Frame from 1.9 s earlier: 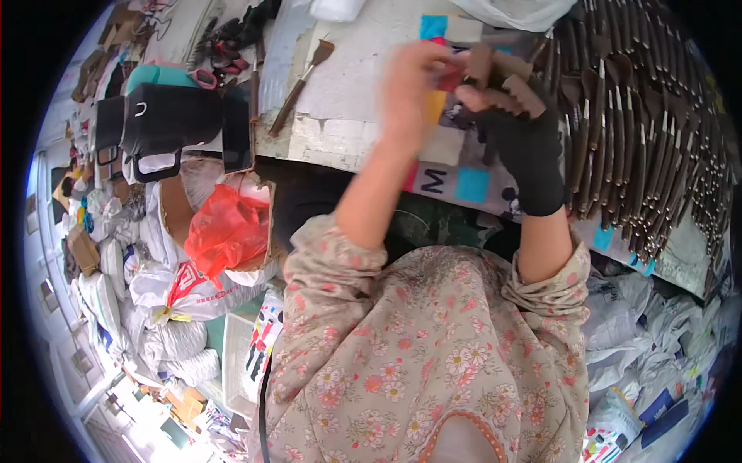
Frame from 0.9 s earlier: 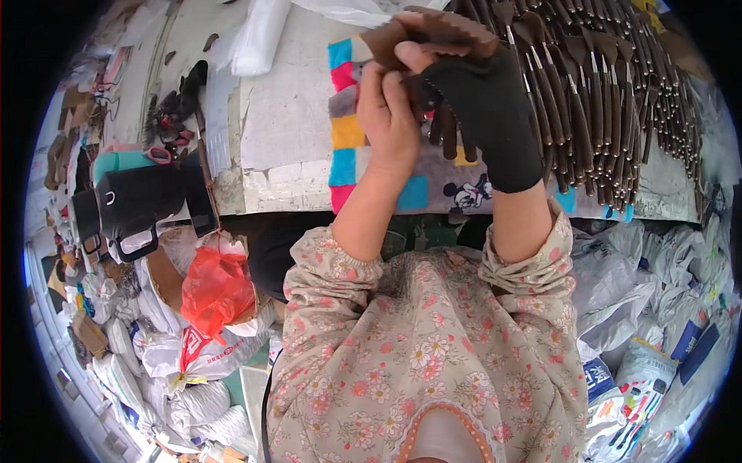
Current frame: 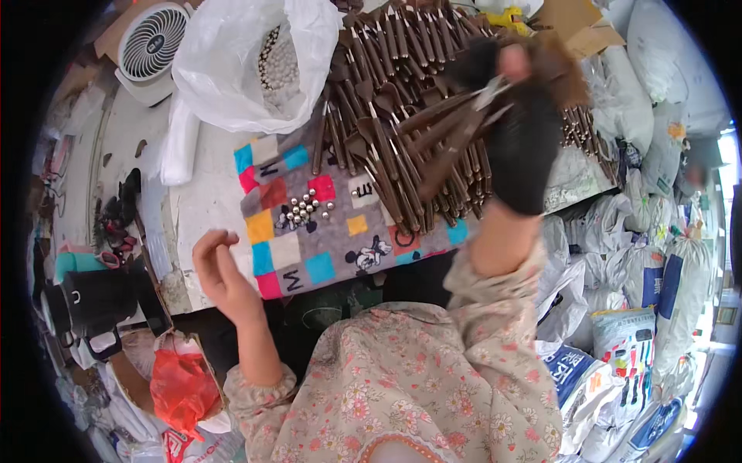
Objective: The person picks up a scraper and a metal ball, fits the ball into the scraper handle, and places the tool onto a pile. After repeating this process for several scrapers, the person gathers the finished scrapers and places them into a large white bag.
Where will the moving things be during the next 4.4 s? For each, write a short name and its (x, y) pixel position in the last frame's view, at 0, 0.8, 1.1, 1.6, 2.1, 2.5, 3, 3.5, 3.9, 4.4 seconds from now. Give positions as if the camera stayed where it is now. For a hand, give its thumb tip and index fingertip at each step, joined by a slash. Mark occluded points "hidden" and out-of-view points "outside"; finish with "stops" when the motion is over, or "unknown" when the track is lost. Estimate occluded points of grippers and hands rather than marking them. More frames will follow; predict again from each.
bundle of brown scrapers: (487, 104) (520, 27) (517, 34) hidden hidden hidden hidden hidden hidden hidden
bunch of brown scrapers: hidden hidden hidden hidden hidden hidden hidden hidden (554, 306) (583, 342)
left hand: (221, 247)/(222, 234) (294, 242)/(296, 237) (297, 249)/(297, 245) (288, 240)/(289, 233) (395, 267)/(399, 259) (379, 257)/(382, 251) (378, 257)/(380, 251) (380, 258)/(384, 252) (415, 266)/(418, 259) (519, 339)/(562, 275)
right hand: (499, 84)/(490, 58) (516, 34)/(523, 32) (515, 47)/(518, 51) (607, 256)/(612, 251) (533, 292)/(547, 282) (534, 276)/(549, 264) unknown

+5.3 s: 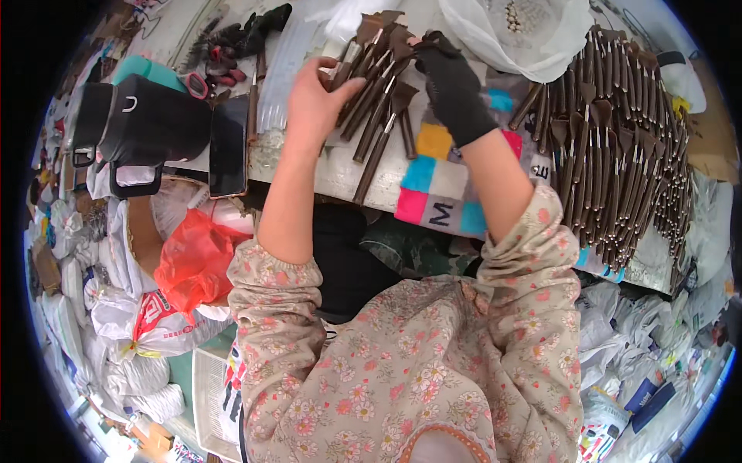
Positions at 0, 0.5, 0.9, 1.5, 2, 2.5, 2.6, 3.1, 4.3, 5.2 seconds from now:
bunch of brown scrapers: (377, 81) (337, 85) stops
brown scraper: (343, 69) (355, 60) (514, 105) (514, 137) (595, 188) hidden hidden hidden hidden hidden
brown scraper: (383, 139) (383, 139) (383, 139) (383, 139) (406, 81) (541, 125) (548, 128) hidden hidden hidden
bundle of brown scrapers: hidden hidden hidden hidden hidden (572, 139) (574, 141) (591, 173) (611, 164) (564, 132)
left hand: (358, 80)/(334, 68) (407, 73)/(386, 53) (534, 117)/(528, 140) (495, 165)/(497, 143) (411, 92)/(404, 74) (534, 115)/(534, 115) (539, 129)/(542, 123) (397, 86)/(393, 69) (585, 147)/(577, 143) (406, 76)/(395, 57)
right hand: (415, 45)/(411, 47) (594, 94)/(577, 68) (603, 99)/(566, 63) (545, 128)/(539, 99) (636, 160)/(620, 133) (553, 114)/(539, 104) (565, 124)/(559, 111) (635, 174)/(621, 153) (609, 132)/(614, 117) (547, 131)/(562, 109)

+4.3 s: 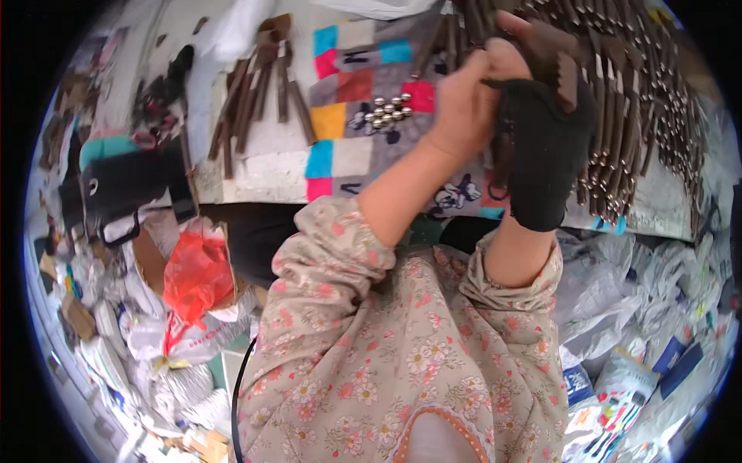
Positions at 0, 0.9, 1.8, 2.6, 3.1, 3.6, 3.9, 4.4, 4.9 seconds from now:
bundle of brown scrapers: (533, 81) (453, 61) (440, 77) (474, 119) (468, 116) (467, 121) (517, 83) (515, 97) (406, 90)
brown scraper: hidden (262, 76) (400, 112) (446, 121) (433, 113) (427, 112) (399, 92) (430, 73) (333, 68)
left hand: (489, 70)/(491, 69) (289, 70)/(272, 58) (387, 107)/(412, 134) (402, 153)/(423, 174) (430, 150)/(419, 125) (390, 165)/(383, 118) (382, 139)/(383, 100) (389, 130)/(382, 92) (343, 77)/(370, 68)
right hand: (492, 35)/(503, 13) (425, 69)/(441, 35) (394, 47)/(402, 22) (439, 78)/(446, 63) (418, 76)/(424, 59) (414, 77)/(423, 59) outside (553, 6)/outside (312, 23)/(320, 34)

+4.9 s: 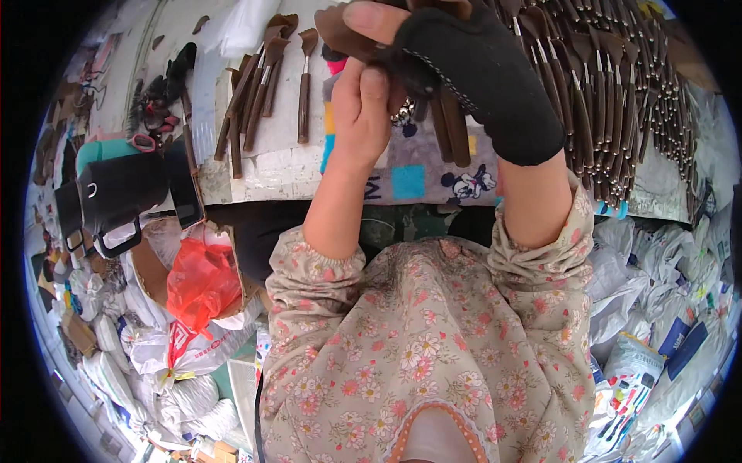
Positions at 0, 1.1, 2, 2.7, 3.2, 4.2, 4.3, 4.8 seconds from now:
bundle of brown scrapers: (446, 81) (472, 89) (455, 57) (467, 48) (488, 81) (431, 31) (435, 40) (433, 60)
brown scraper: hidden hidden (381, 34) (433, 63) hidden hidden hidden hidden
left hand: (377, 66)/(399, 60) (304, 58)/(303, 51) (385, 38)/(402, 36) (430, 76)/(426, 56) (286, 65)/(276, 52) (401, 45)/(412, 35) (417, 50)/(420, 32) (433, 115)/(432, 91)
right hand: (360, 8)/(359, 21) (470, 40)/(462, 25) (414, 3)/outside (426, 44)/(434, 18) (466, 61)/(483, 39) (397, 33)/(417, 8) (421, 41)/(443, 13) (421, 68)/(459, 27)

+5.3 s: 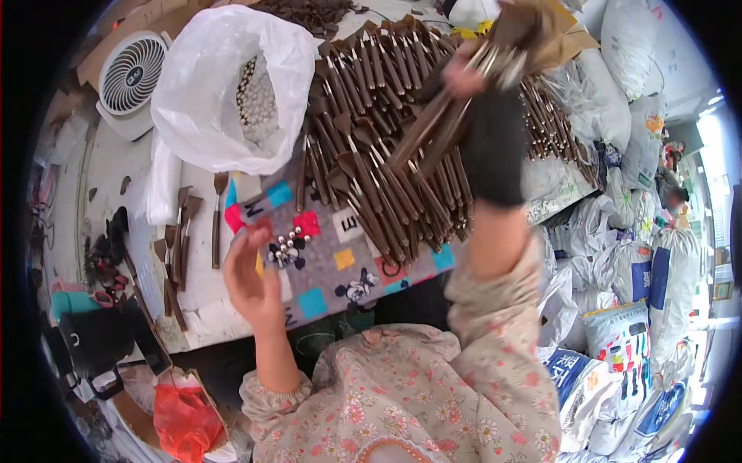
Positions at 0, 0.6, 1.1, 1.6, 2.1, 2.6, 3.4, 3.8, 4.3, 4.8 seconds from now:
bundle of brown scrapers: (475, 81) (483, 41) hidden hidden hidden hidden hidden hidden hidden hidden
brown scraper: (217, 218) (217, 218) (217, 218) (214, 203) (224, 229) (270, 216) (342, 214) hidden hidden hidden
brown scraper: hidden hidden hidden hidden hidden (174, 262) (198, 227) (247, 211) hidden hidden
bundle of brown scrapers: hidden hidden hidden hidden hidden hidden hidden (263, 206) (273, 221) (346, 195)
brown scraper: hidden hidden hidden hidden (182, 306) (182, 306) (182, 306) (182, 306) (182, 306) (178, 265)
left hand: (267, 266)/(247, 241) (273, 250)/(267, 235) (268, 249)/(262, 236) (219, 211)/(210, 201) (215, 230)/(243, 237) (283, 226)/(284, 212) (194, 214)/(209, 205) (250, 211)/(259, 201) (203, 261)/(193, 251) (174, 259)/(171, 245)
right hand: (468, 68)/(443, 54) (467, 50)/(481, 49) (514, 56)/(510, 56) (336, 142)/(321, 120) (232, 176)/(218, 175) (255, 195)/(242, 208) (335, 176)/(325, 149) (233, 201)/(228, 197) (261, 216)/(253, 210) (334, 175)/(331, 163)

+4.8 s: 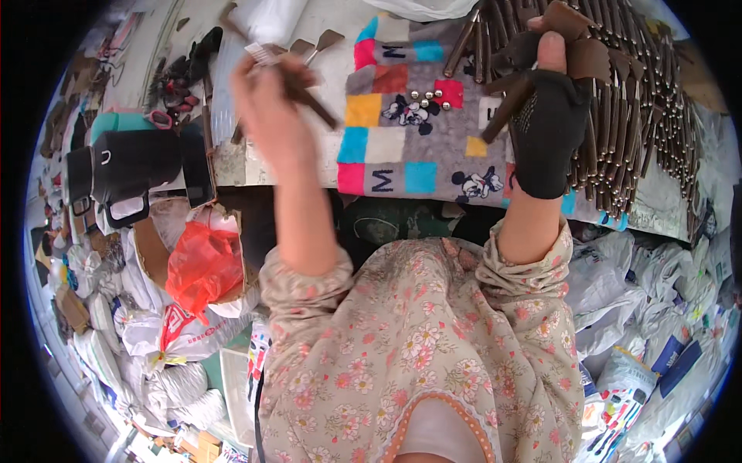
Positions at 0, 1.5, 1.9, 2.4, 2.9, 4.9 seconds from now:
bundle of brown scrapers: (539, 72) (525, 71) (467, 47) (494, 61) (514, 86) (511, 37)
brown scraper: (315, 52) (292, 49) (418, 34) (454, 60) hidden hidden
brown scraper: hidden (269, 84) (269, 84) (269, 84) (271, 51) hidden
brown scraper: hidden (251, 96) (251, 96) (251, 96) (251, 96) (486, 12)
left hand: (274, 63)/(276, 51) (302, 43)/(294, 34) (406, 24)/(416, 29) (441, 59)/(453, 42) (284, 45)/(280, 43) (446, 18)/(454, 37)
right hand: (538, 43)/(534, 31) (519, 30)/(501, 28) (429, 3)/outside (452, 53)/(456, 35) (509, 45)/(515, 42) (544, 7)/outside

